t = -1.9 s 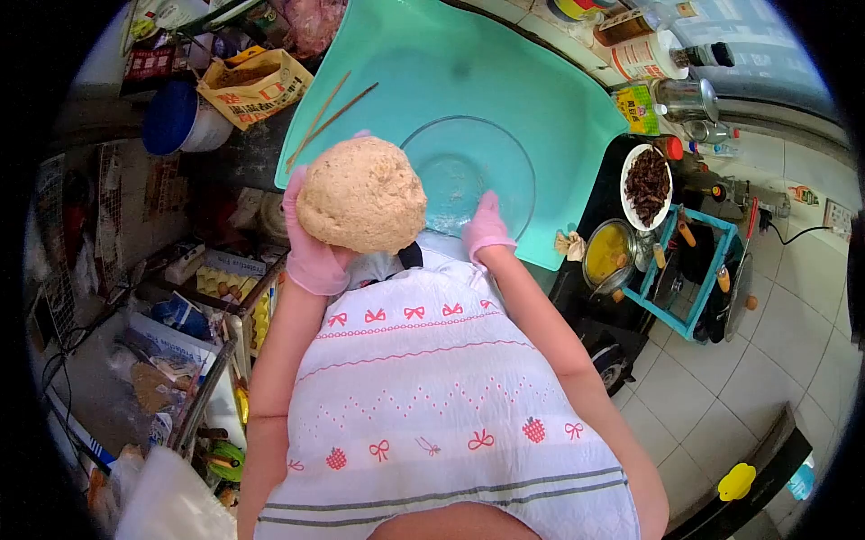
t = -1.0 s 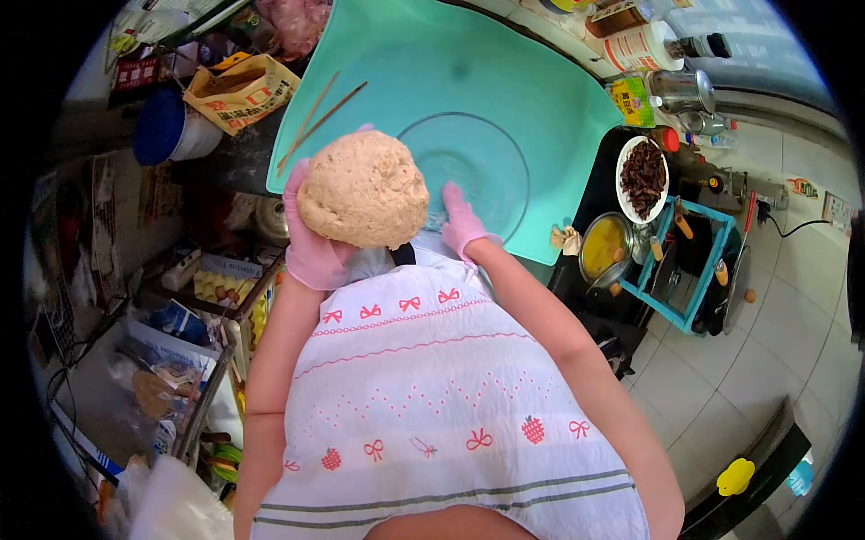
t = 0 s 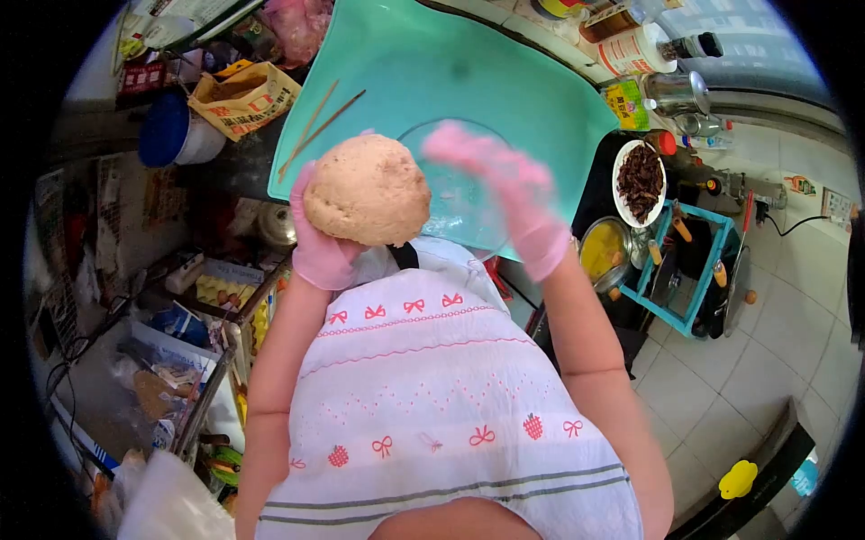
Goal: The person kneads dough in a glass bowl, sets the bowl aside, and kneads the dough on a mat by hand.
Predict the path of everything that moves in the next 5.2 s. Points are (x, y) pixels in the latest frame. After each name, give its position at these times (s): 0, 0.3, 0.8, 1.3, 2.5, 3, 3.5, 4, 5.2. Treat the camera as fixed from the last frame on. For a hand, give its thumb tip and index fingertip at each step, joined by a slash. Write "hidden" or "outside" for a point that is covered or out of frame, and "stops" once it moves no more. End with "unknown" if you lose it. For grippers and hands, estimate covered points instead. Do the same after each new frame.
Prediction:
beige dough: (368, 190) (340, 188) (336, 198) (342, 198) (396, 218) (418, 200) (492, 203) (468, 190) (435, 182)
left hand: (308, 162)/(366, 137) (278, 173)/(337, 137) (277, 184)/(327, 147) (289, 184)/(329, 149) (331, 196)/(402, 148) (351, 163)/(424, 129) (494, 236)/(502, 133) (423, 133)/(439, 97) (387, 198)/(375, 178)
right hand: (475, 178)/(445, 151) (476, 200)/(476, 165) (466, 203)/(473, 167) (521, 164)/(477, 174) (551, 137)/(457, 133) (589, 149)/(512, 146) (625, 191)/(563, 174) (505, 207)/(482, 214) (425, 195)/(428, 196)

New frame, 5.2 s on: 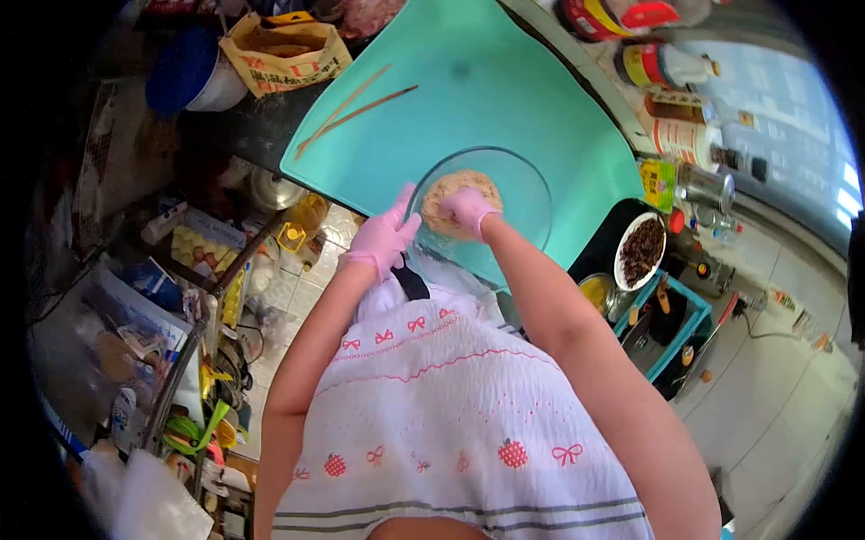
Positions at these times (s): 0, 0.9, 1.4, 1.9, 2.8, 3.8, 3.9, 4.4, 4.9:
beige dough: (459, 204) (464, 205) (464, 205) (462, 209) (456, 246) (470, 224) (461, 216) (667, 336) (609, 326)
clear glass bowl: (478, 213) (478, 217) (478, 217) (478, 219) (482, 240) (487, 221) (488, 222) (498, 223) (509, 78)
left hand: (420, 222)/(407, 191) (530, 297)/(535, 275) (518, 302)/(526, 288) (422, 199)/(415, 186) (424, 209)/(424, 188) (430, 190)/(424, 174) (432, 190)/(424, 177) (438, 221)/(442, 187) (446, 112)/(430, 92)
right hand: (446, 214)/(447, 215) (570, 213)/(520, 190) (508, 216)/(500, 218) (485, 169)/(475, 183) (438, 216)/(444, 209) (439, 225)/(447, 191) (452, 226)/(465, 194) (675, 364)/(692, 345) (614, 334)/(633, 323)

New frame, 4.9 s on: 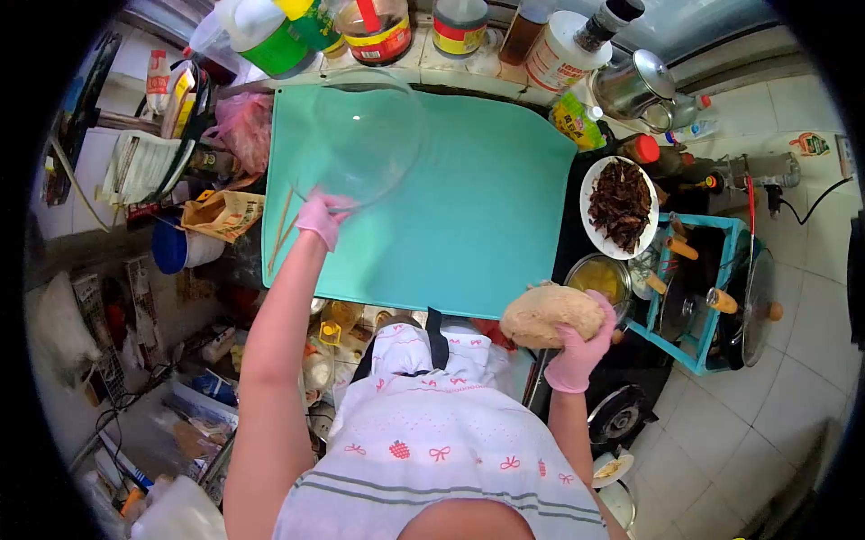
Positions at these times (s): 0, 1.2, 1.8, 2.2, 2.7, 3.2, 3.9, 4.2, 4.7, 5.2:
beige dough: (551, 316) (414, 271) (419, 242) (426, 229) (433, 222) (418, 242) (410, 266) (422, 262) (421, 234) (421, 218)
clear glass bowl: (361, 139) (333, 143) stops
left hand: (328, 197)/(321, 186) (410, 287)/(407, 259) (417, 254)/(407, 229) (418, 250)/(411, 226) (417, 255)/(411, 228) (416, 277)/(402, 233) (413, 287)/(394, 232) (415, 286)/(400, 236) (417, 280)/(398, 230) (418, 278)/(399, 231)
right hand: (558, 323)/(592, 298) (422, 224)/(441, 231) (425, 205)/(443, 191) (429, 168)/(447, 149) (427, 140)/(442, 126) (415, 212)/(430, 212) (419, 262)/(433, 248) (420, 232)/(439, 213) (415, 170)/(438, 146) (422, 133)/(441, 111)

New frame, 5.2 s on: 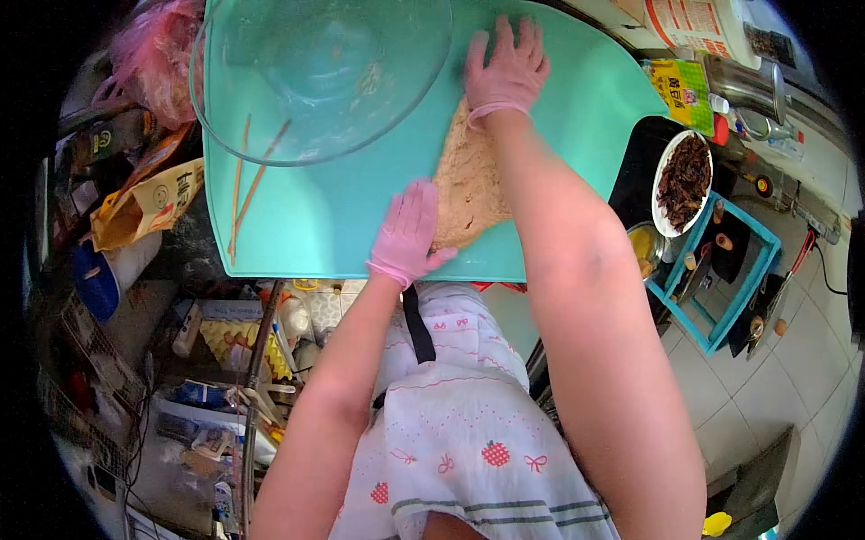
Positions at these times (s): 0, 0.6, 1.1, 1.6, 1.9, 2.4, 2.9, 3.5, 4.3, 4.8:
beige dough: (472, 178) (478, 203) (473, 213) (473, 243) (493, 215) (458, 226) (460, 233) (481, 221) (496, 197) (482, 215)
left hand: (455, 253)/(426, 188) (448, 248)/(430, 188) (448, 251)/(427, 192) (448, 250)/(433, 199) (479, 233)/(486, 194) (462, 243)/(445, 198) (450, 246)/(444, 196) (458, 239)/(455, 194) (452, 236)/(455, 194) (451, 233)/(457, 195)
right hand: (475, 43)/(508, 15) (418, 221)/(464, 153) (412, 190)/(440, 131) (542, 240)/(550, 216) (565, 189)/(539, 183) (457, 189)/(473, 180) (481, 199)/(482, 204) (505, 155)/(537, 135) (516, 74)/(545, 49) (474, 129)/(530, 101)

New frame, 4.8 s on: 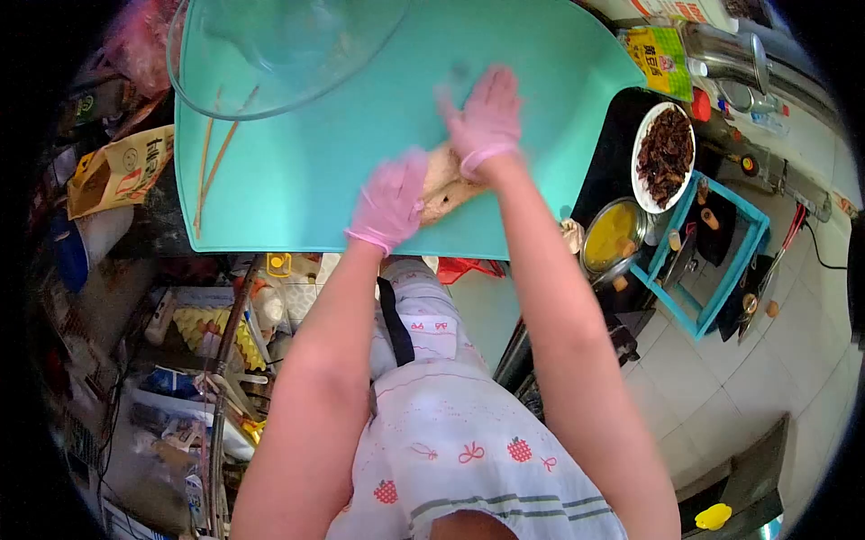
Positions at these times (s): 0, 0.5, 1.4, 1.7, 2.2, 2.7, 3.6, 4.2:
beige dough: (449, 180) (454, 183) (437, 169) (445, 161) (453, 149) (459, 145) (429, 192) (433, 183)
left hand: (416, 200)/(422, 157) (414, 197)/(418, 155) (426, 201)/(419, 158) (422, 200)/(419, 155) (426, 198)/(420, 156) (421, 205)/(420, 159) (421, 198)/(413, 152) (479, 317)/(464, 301)
right hand: (440, 90)/(500, 66) (517, 227)/(519, 210) (467, 113)/(490, 106) (494, 64)/(520, 64) (508, 24)/(527, 40) (467, 45)/(505, 26) (432, 193)/(423, 152) (574, 228)/(501, 180)

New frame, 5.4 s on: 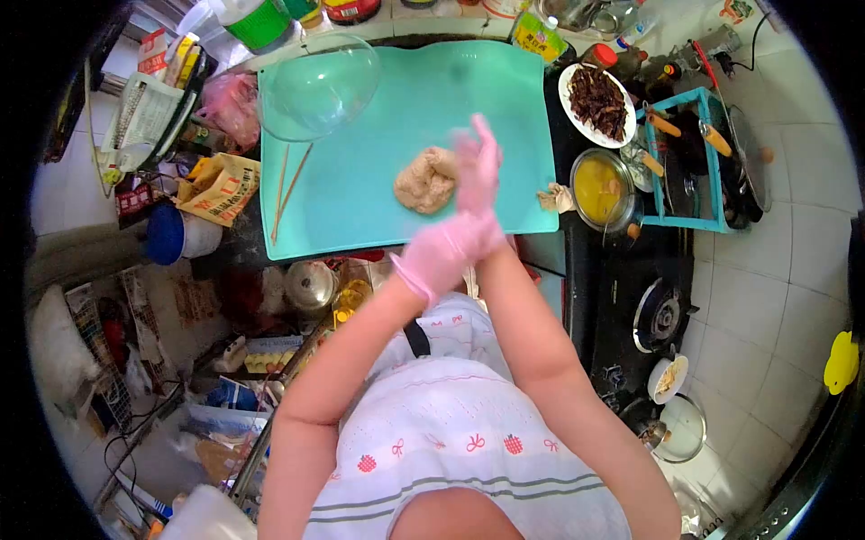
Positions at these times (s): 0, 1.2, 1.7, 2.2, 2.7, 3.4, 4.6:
beige dough: (427, 181) (427, 181) (436, 188) (430, 177) (435, 172) (441, 163) (434, 185)
left hand: (490, 243)/(491, 227) (428, 115)/(425, 93) (428, 186)/(430, 163) (428, 188)/(436, 166) (428, 185)/(438, 167) (430, 190)/(440, 167) (427, 197)/(429, 165)
right hand: (477, 136)/(461, 133) (434, 187)/(432, 185) (451, 148)/(458, 157) (448, 126)/(463, 108) (438, 97)/(452, 76) (427, 85)/(449, 59) (449, 151)/(447, 158)

